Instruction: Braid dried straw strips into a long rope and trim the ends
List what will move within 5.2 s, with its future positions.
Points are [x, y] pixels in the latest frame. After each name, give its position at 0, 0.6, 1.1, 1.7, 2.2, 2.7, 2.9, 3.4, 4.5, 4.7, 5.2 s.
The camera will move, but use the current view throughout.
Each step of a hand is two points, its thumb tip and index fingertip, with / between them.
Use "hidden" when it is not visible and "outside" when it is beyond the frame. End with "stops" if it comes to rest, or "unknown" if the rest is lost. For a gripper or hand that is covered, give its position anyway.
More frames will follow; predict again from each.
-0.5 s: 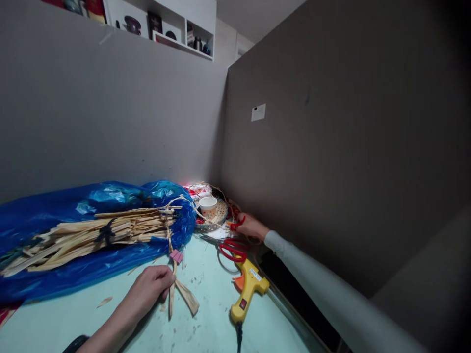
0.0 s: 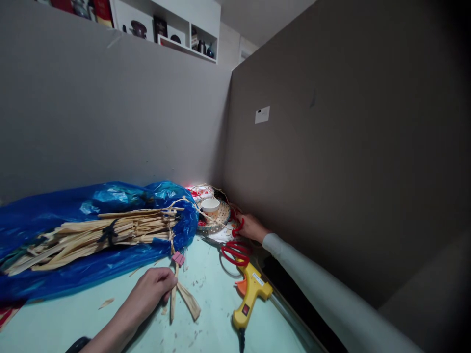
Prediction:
braided straw rope: [184, 199] [186, 199] [193, 189] [161, 145] [179, 182] [185, 194] [183, 193] [183, 197] stops
wide dried straw strip: hidden hidden [261, 239] [261, 239] [261, 239] [250, 224] [253, 216] [185, 271] [191, 300] [192, 294] [188, 297]
left hand: [181, 277]/[166, 293] [180, 277]/[165, 293] [183, 277]/[166, 293] [179, 278]/[169, 292] [182, 277]/[166, 295] [182, 278]/[165, 296] [181, 277]/[166, 296] [177, 277]/[177, 286] [184, 278]/[183, 286] stops
right hand: [233, 229]/[234, 223] [227, 214]/[228, 210] [238, 186]/[237, 184] [173, 115]/[155, 111] [226, 190]/[226, 184] [249, 234]/[250, 227] [257, 224]/[255, 225] [183, 273]/[192, 274] [191, 283]/[192, 290] [189, 280]/[190, 289] [187, 280]/[189, 288]

